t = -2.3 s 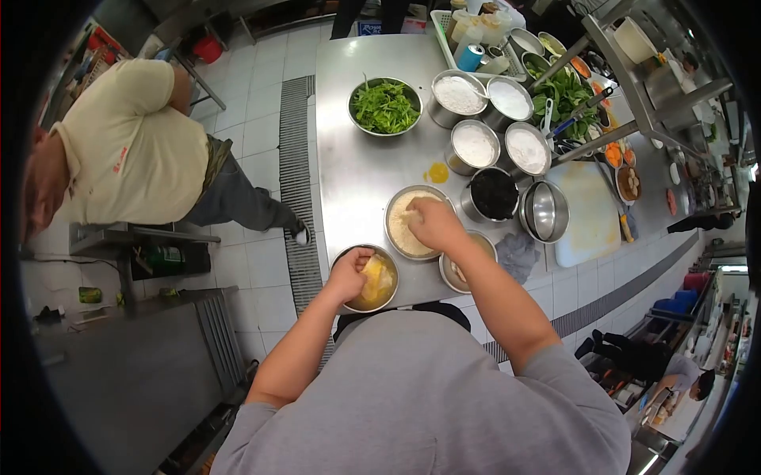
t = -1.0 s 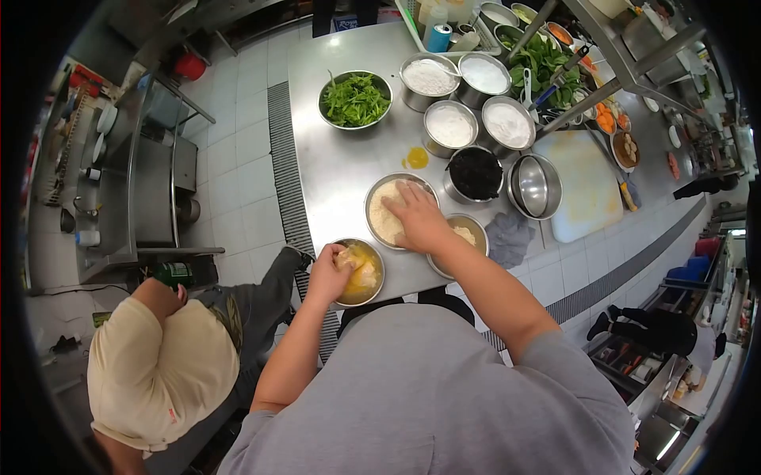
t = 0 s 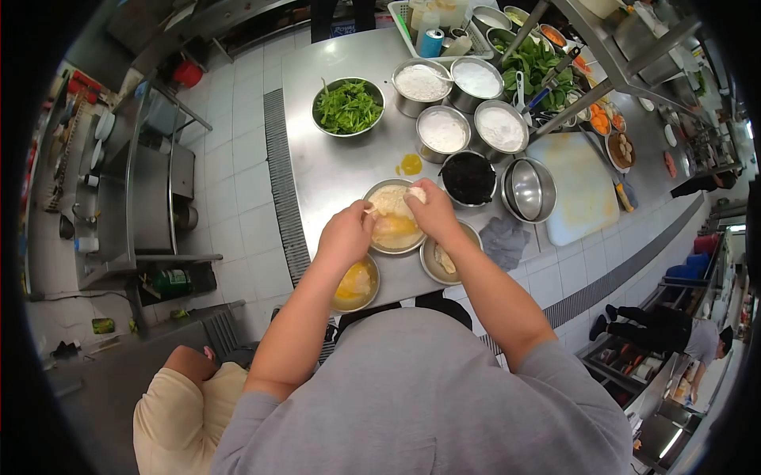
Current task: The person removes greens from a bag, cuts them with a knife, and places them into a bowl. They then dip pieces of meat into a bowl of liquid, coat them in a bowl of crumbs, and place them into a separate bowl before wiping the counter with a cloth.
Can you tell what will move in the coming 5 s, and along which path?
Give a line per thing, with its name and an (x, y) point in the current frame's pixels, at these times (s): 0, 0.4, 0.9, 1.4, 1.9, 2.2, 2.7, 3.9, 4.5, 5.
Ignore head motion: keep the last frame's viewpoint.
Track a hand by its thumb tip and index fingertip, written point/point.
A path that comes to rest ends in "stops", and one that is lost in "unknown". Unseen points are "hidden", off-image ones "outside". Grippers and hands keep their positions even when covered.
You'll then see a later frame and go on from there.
slice of pale meat: (391, 222) (390, 221) (387, 218) (387, 221) (386, 216) (389, 221) (441, 233) hidden hidden hidden
slice of pale meat: (358, 283) (358, 283) (356, 279) (354, 271) (351, 268) (346, 269) (335, 269) (374, 221) (363, 223) (359, 228)
left hand: (374, 215)/(368, 208) (339, 253)/(339, 246) (355, 284)/(351, 268) (360, 275)/(350, 264) (357, 267)/(352, 262) (345, 263)/(344, 264) (334, 261)/(333, 264) (348, 229)/(344, 223) (353, 281)/(353, 269) (354, 279)/(350, 265)
right hand: (406, 196)/(410, 188) (374, 226)/(381, 225) (392, 220)/(390, 206) (379, 225)/(382, 213) (383, 208)/(387, 203) (385, 220)/(385, 207) (441, 230)/(440, 213) (383, 207)/(388, 198) (392, 226)/(392, 214) (386, 228)/(387, 218)

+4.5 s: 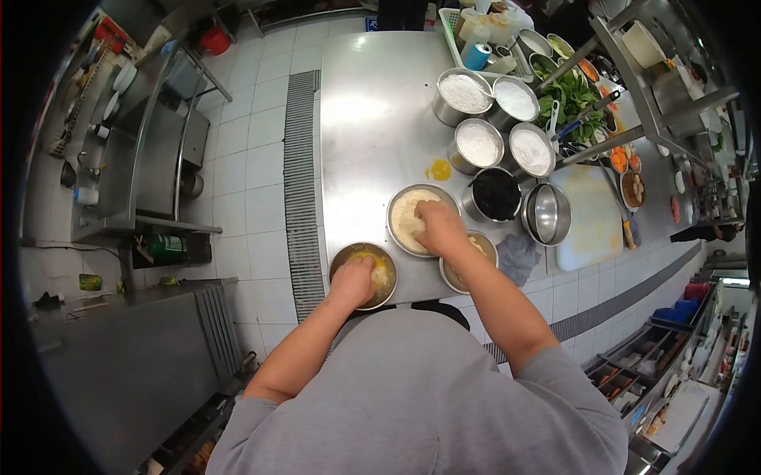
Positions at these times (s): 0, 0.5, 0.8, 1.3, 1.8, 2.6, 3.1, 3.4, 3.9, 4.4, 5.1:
slice of pale meat: (417, 222) (419, 226) (424, 220) (459, 224) (503, 266) (503, 266) hidden hidden hidden hidden hidden
slice of pale meat: (377, 275) (376, 269) (372, 269) (365, 273) (364, 270) (405, 218) (411, 220) (414, 216) stops
left hand: (369, 276)/(371, 264) (371, 274)/(369, 260) (370, 271)/(369, 257) (362, 275)/(363, 264) (360, 273)/(363, 264) (386, 227)/(385, 210) (350, 267)/(351, 256) (344, 265)/(344, 254) (340, 263)/(341, 253) stops
right hand: (420, 228)/(421, 216) (413, 229)/(415, 219) (418, 219)/(420, 210) (430, 222)/(436, 209) (429, 241)/(422, 211) (419, 201)/(426, 194) (405, 214)/(409, 214) (427, 217)/(423, 206) (423, 223)/(426, 208) (411, 220)/(416, 218) (416, 219)/(416, 208)

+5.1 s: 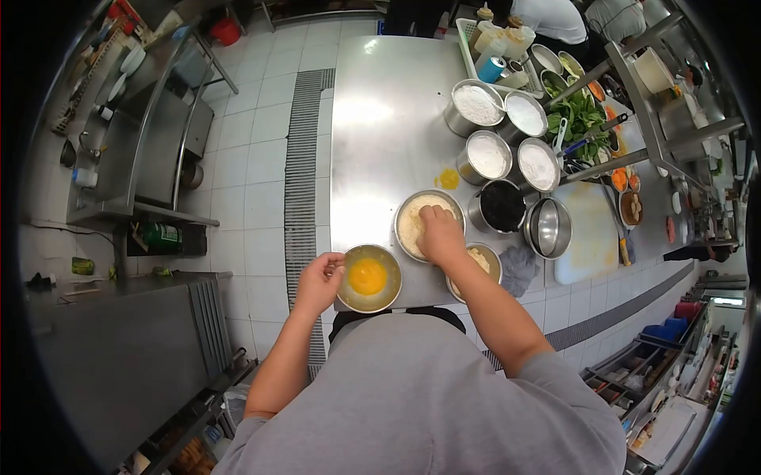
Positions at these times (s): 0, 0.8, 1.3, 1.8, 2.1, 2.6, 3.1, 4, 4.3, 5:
steel bowl of beaten egg: (369, 278) (369, 278) (360, 278) (361, 272) (353, 276) (374, 251) (431, 228) (414, 201) (399, 236) (304, 314)
steel bowl of breadcrumbs: (429, 226) (429, 226) (429, 226) (429, 226) (429, 226) (430, 225) (432, 231) (424, 202) (405, 234) (482, 98)
small steel bowl of breaded meat: (474, 273) (474, 273) (472, 274) (474, 224) (408, 133) (399, 107) stops
slice of pale meat: (427, 221) (433, 225) (477, 269) (477, 219) (410, 129) (400, 103) stops
left hand: (342, 266)/(343, 256) (344, 252)/(342, 241) (335, 262)/(335, 251) (330, 261)/(331, 254) (320, 270)/(320, 262) (337, 245)/(338, 234) (396, 225)/(387, 215) (339, 300)/(332, 294) (365, 250)/(358, 257) (288, 337)/(290, 345)
right hand: (425, 226)/(425, 214) (434, 233)/(437, 216) (494, 285)/(500, 278) (500, 232)/(504, 228) (430, 138)/(435, 137) (459, 231)/(469, 220) (453, 244)/(455, 247) (451, 207)/(452, 212) (436, 234)/(438, 238) (511, 114)/(506, 114)

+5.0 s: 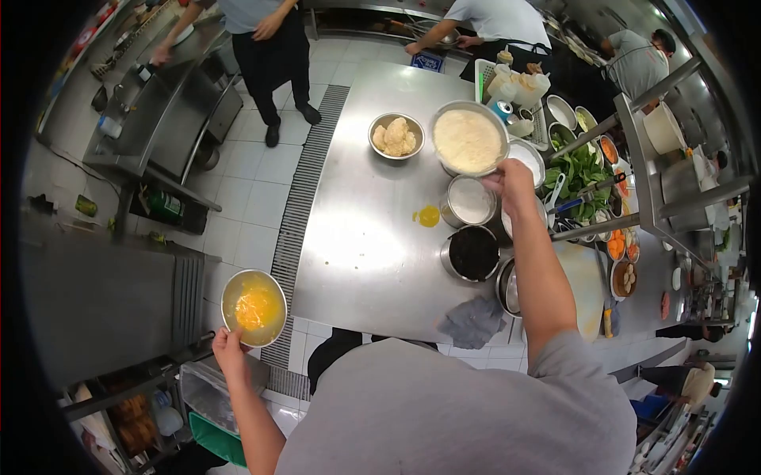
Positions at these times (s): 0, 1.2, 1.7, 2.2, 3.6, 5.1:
steel bowl of beaten egg: (254, 308) (326, 267) (326, 267) (326, 267) (245, 270) (294, 263)
steel bowl of breadcrumbs: (468, 139) (484, 133) stops
grey cloth: (472, 321) (450, 314) (403, 248) (410, 207) (316, 230) (311, 307)
left hand: (236, 324)/(236, 331) (231, 279)/(235, 281) (223, 258)/(227, 260) (291, 278)/(291, 275) (225, 287)/(222, 291) (271, 276)/(266, 280)
right hand: (497, 160)/(492, 159) (457, 310)/(469, 300) (418, 246)/(424, 231) (413, 217)/(415, 202) (328, 251)/(320, 230) (329, 314)/(319, 305)

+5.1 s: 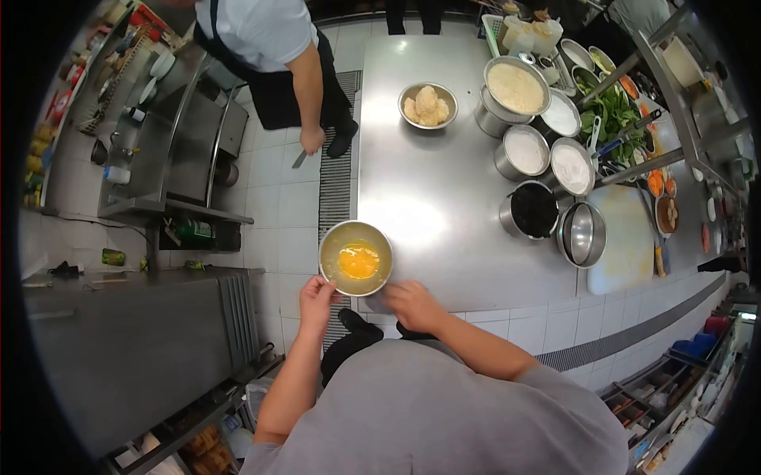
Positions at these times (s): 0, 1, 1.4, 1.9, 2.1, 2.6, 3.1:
steel bowl of beaten egg: (356, 258) (404, 252) (404, 252) (404, 252) (404, 252) (404, 252) hidden
grey cloth: (380, 299) (543, 280) (543, 273) (543, 273) (543, 273) hidden hidden
left hand: (332, 277)/(328, 282) (333, 271)/(339, 271) (309, 252)/(315, 249) (262, 238)/(268, 235) (234, 229)/(240, 226) (120, 269)/(116, 267) (81, 310)/(76, 316)
right hand: (401, 302)/(389, 296) (517, 274)/(518, 261) (502, 262)/(499, 253) (485, 254)/(480, 247) (464, 243)/(460, 234) (291, 214)/(287, 207) (210, 186)/(207, 185)

